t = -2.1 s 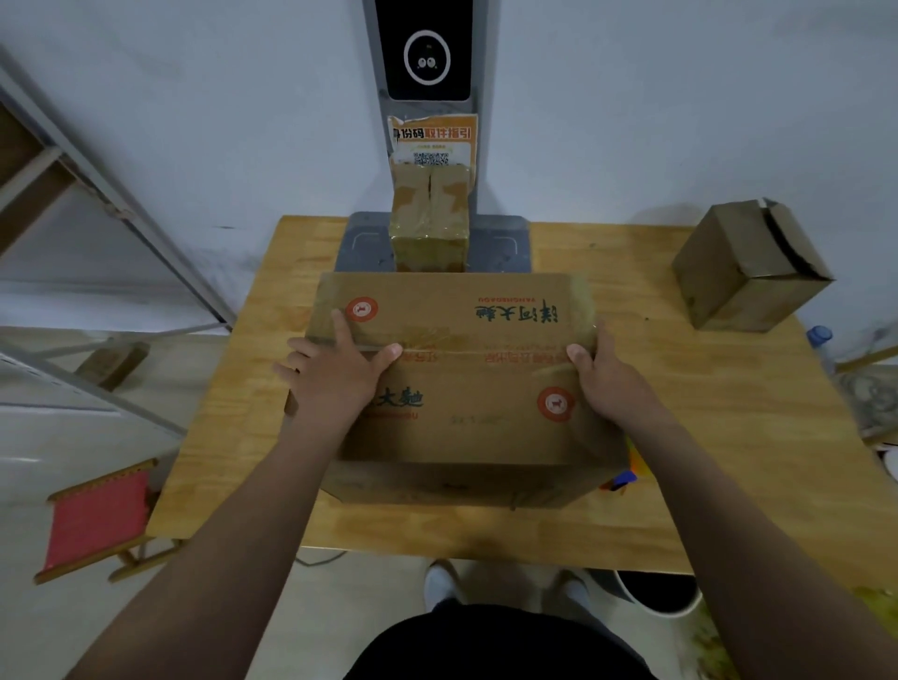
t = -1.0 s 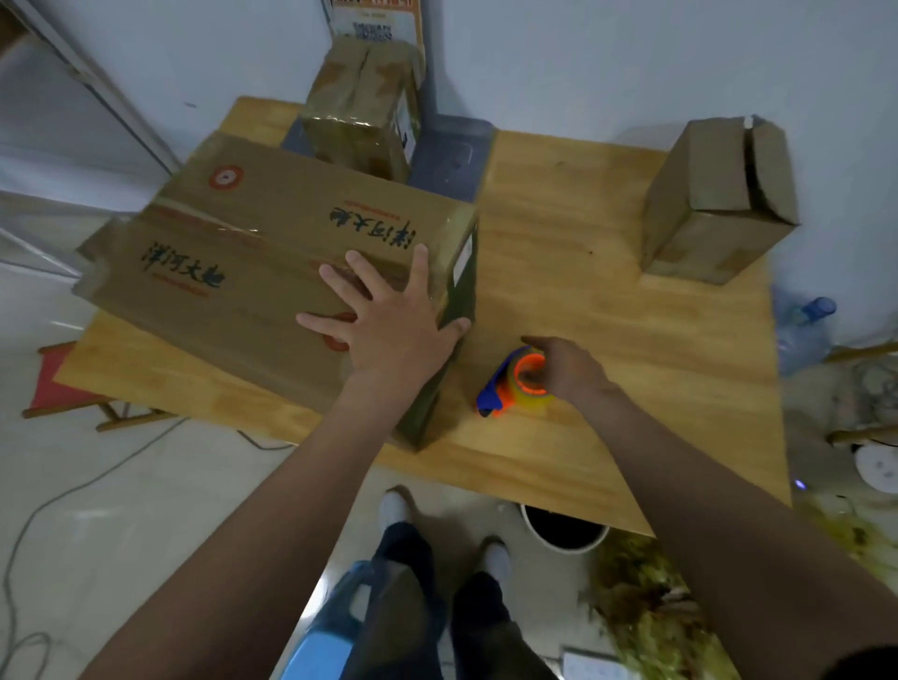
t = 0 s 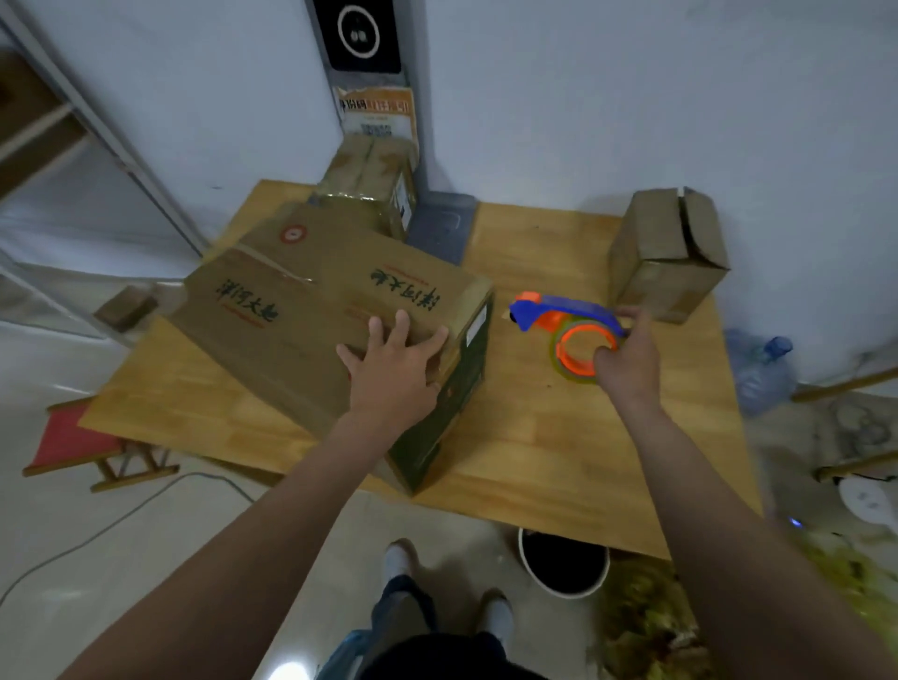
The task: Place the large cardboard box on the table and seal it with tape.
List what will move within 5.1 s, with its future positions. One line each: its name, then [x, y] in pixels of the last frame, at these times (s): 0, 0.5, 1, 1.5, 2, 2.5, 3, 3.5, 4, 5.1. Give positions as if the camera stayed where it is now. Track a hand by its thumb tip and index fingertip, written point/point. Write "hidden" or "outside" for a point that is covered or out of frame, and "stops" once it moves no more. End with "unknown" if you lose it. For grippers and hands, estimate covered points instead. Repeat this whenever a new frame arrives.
large brown and green cardboard box: [344, 329] [430, 408] [515, 367] [530, 315] stops
blue and orange tape dispenser: [572, 334] [477, 319] [575, 360] [619, 278] [662, 201] [672, 208] [636, 264] [652, 303] [571, 357] [564, 369]
left hand: [440, 376]/[444, 323] [435, 513]/[483, 443] [491, 450]/[537, 401] [537, 320]/[544, 301] [549, 156]/[565, 209] [560, 191]/[574, 211] [526, 255]/[523, 278] [426, 274]/[434, 302] [391, 339]/[399, 359] [417, 347]/[407, 345]
right hand: [605, 357]/[613, 318] [518, 336]/[518, 290] [602, 380]/[617, 337] [656, 309]/[672, 240] [708, 227]/[731, 140] [717, 233]/[748, 144] [696, 277]/[701, 205] [696, 315]/[718, 271] [610, 376]/[622, 327] [586, 381]/[607, 348]

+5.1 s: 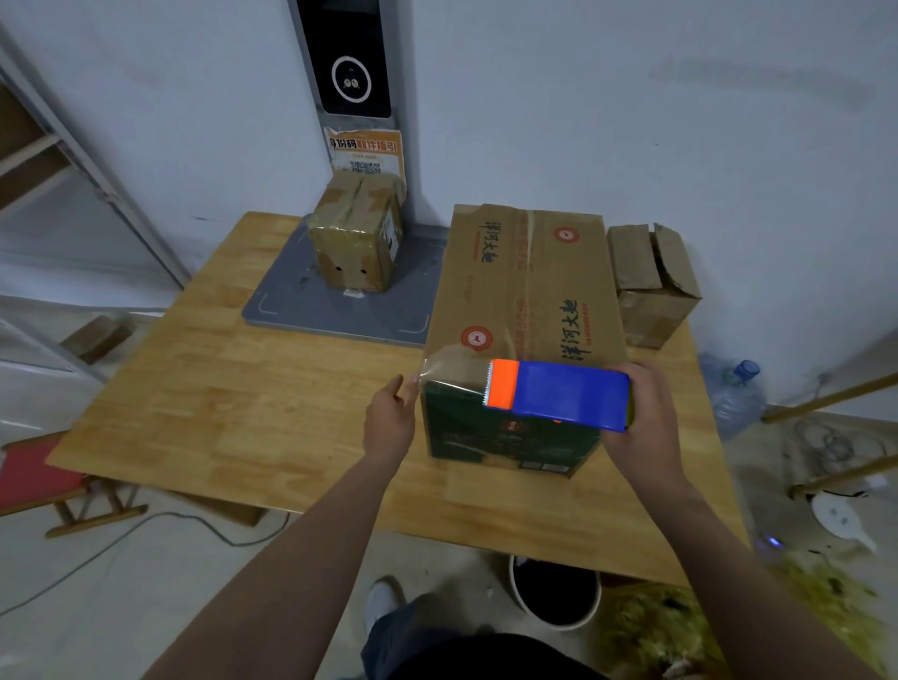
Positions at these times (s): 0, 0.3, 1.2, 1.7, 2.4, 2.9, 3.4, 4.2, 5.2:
large brown and green cardboard box: [522, 329] [522, 329] [522, 329] [523, 318] [526, 316] [530, 318] [539, 317] [536, 318] [544, 316]
blue and orange tape dispenser: [558, 394] [560, 391] [556, 385] [552, 381] [558, 379] [612, 378] [619, 383] [650, 385] [666, 386]
left hand: [414, 375]/[402, 373] [413, 351]/[408, 350] [432, 364]/[419, 337] [482, 380]/[455, 316] [481, 374]/[435, 310] [483, 372]/[436, 309] [524, 373]/[500, 291] [532, 379]/[528, 318] [579, 377]/[541, 320]
right hand: [580, 405]/[600, 374] [584, 402]/[603, 370] [581, 393]/[599, 367] [580, 393]/[594, 363] [589, 401]/[599, 357] [644, 399]/[656, 359] [641, 392]/[660, 372] [688, 397]/[700, 371] [713, 402]/[715, 379]

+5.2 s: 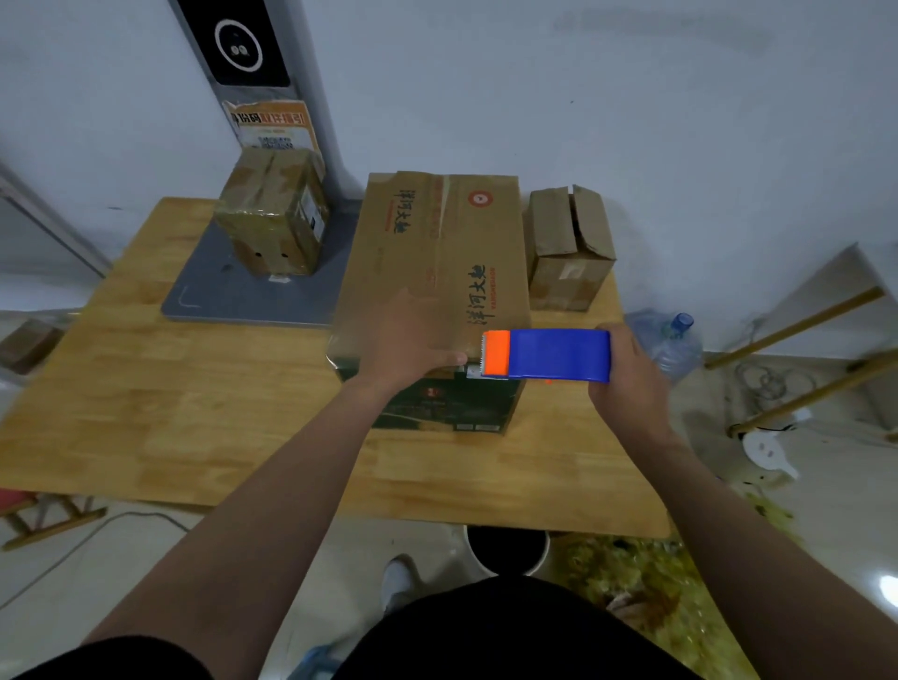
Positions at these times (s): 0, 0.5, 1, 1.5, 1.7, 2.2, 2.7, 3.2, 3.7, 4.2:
large brown and green cardboard box: [432, 294] [440, 301] [444, 298] [446, 292] [447, 293] [452, 291] [453, 288] [458, 278] [452, 279] [435, 285]
blue and orange tape dispenser: [547, 355] [594, 357] [601, 355] [604, 352] [611, 353] [621, 353] [612, 378] [578, 447] [559, 449] [559, 449]
left hand: [468, 352]/[434, 297] [464, 353]/[436, 289] [491, 356]/[485, 285] [537, 359]/[533, 302] [534, 357]/[533, 308] [531, 357]/[584, 338] [535, 360]/[581, 329] [533, 364]/[556, 304] [501, 348]/[516, 306] [410, 407]/[420, 346]
right hand: [596, 366]/[596, 343] [638, 369]/[638, 343] [639, 358]/[643, 342] [640, 355]/[643, 337] [644, 358]/[651, 339] [662, 357]/[656, 305] [656, 364]/[645, 332] [603, 433]/[593, 420] [599, 393]/[592, 346] [472, 384]/[448, 337]

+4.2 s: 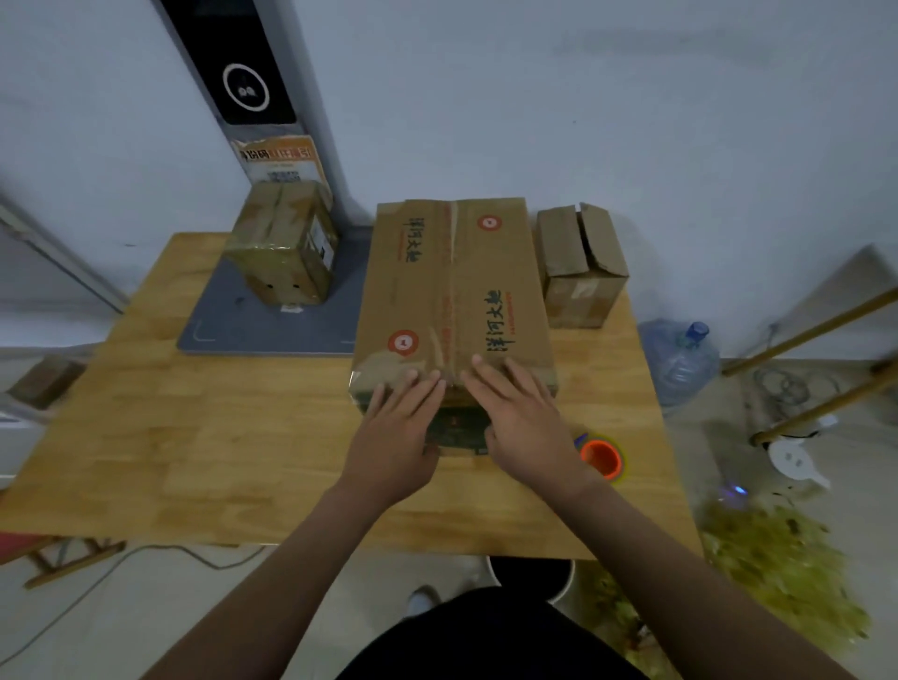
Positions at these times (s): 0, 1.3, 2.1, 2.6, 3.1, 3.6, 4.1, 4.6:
large brown and green cardboard box: [452, 320] [444, 325] [448, 328] [447, 329] [450, 324] [452, 318] [415, 328] [420, 352]
left hand: [432, 444]/[440, 381] [411, 368]/[354, 341] [399, 366]/[355, 359] [465, 398]/[445, 322] [387, 403]/[395, 347] [378, 363]/[351, 340] [448, 354]/[433, 324] [461, 446]/[434, 351]
right hand: [494, 418]/[468, 371] [488, 379]/[523, 347] [536, 356]/[555, 350] [452, 372]/[456, 329] [466, 393]/[465, 342] [546, 347]/[546, 336] [497, 379]/[491, 367] [477, 325]/[486, 298]

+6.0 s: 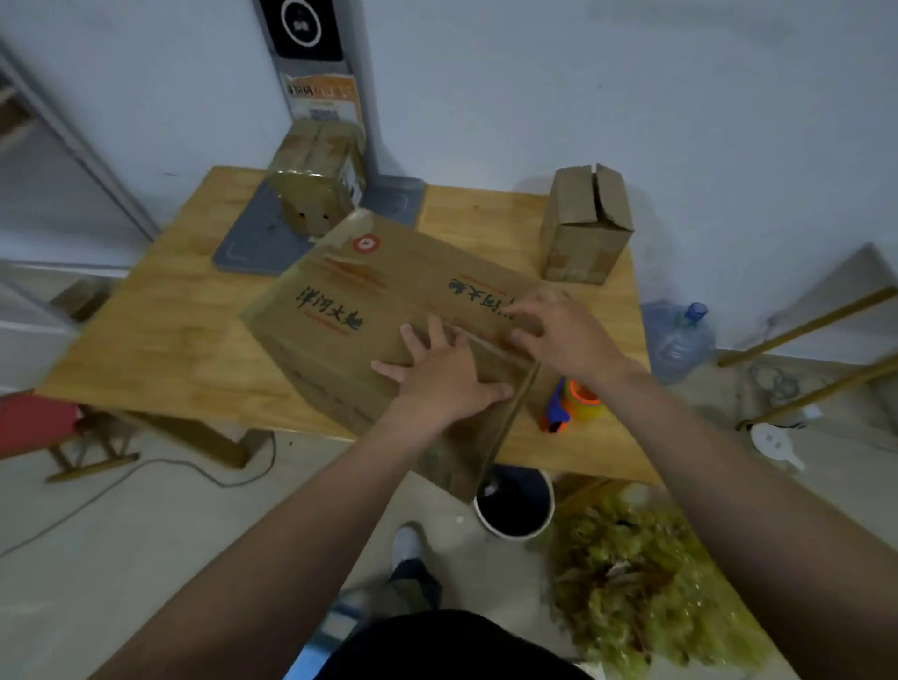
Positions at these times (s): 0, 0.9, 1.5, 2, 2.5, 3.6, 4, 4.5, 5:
large brown and green cardboard box: [400, 336] [461, 348] [468, 265] [466, 231] stops
blue and orange tape dispenser: [571, 404] [571, 404] [571, 404] [571, 404] [582, 393] [638, 284] [583, 206] [515, 212] [496, 237]
left hand: [509, 386]/[459, 332] [402, 432]/[429, 381] [411, 308]/[437, 275] [507, 269]/[507, 218] [627, 359]/[619, 321] [539, 253]/[548, 268] [509, 194]/[525, 222] [439, 207]/[457, 216] [415, 227]/[422, 239]
right hand: [512, 335]/[502, 315] [512, 416]/[540, 375] [499, 299]/[529, 272] [559, 301]/[581, 270] [586, 391]/[593, 361] [670, 292]/[679, 256] [618, 218]/[622, 180] [554, 238]/[556, 155] [530, 255]/[527, 192]

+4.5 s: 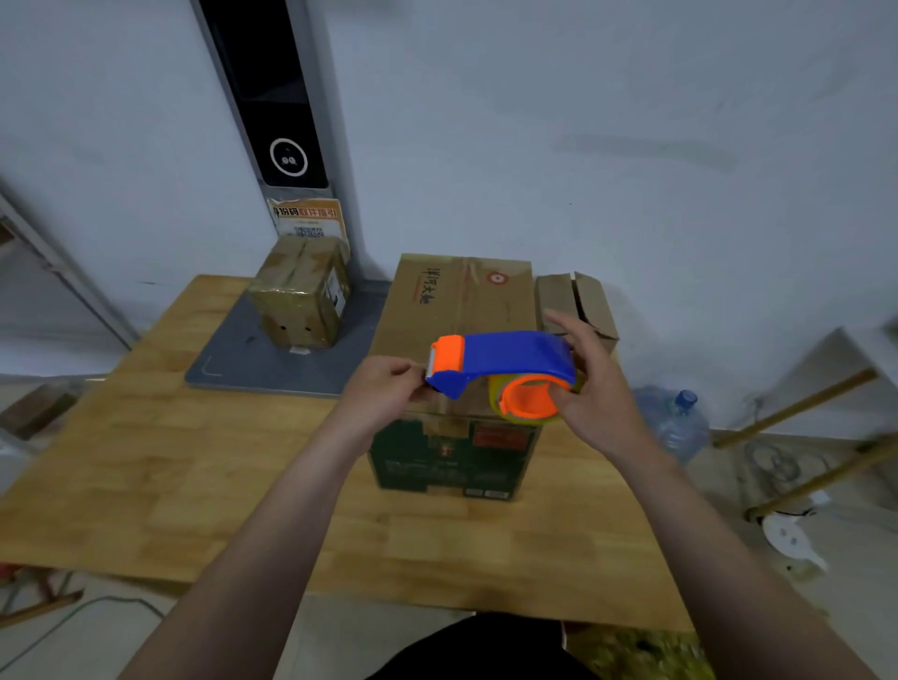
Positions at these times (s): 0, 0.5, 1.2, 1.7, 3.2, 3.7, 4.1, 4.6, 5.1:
blue and orange tape dispenser: [505, 372] [490, 394] [497, 399] [504, 418] [492, 414] [489, 408] stops
left hand: [424, 365]/[444, 377] [399, 382]/[407, 395] [323, 394]/[333, 405] [331, 391]/[342, 403] [351, 396]/[344, 392] [382, 395]/[366, 379] [363, 393]/[344, 376] [411, 393]/[379, 343] [403, 404]/[391, 343]
right hand: [548, 390]/[544, 316] [524, 406]/[517, 348] [522, 414]/[520, 361] [531, 428]/[521, 376] [505, 427]/[509, 373] [502, 410]/[510, 368] [508, 409]/[508, 364] [509, 413]/[512, 369] [506, 412]/[506, 365]

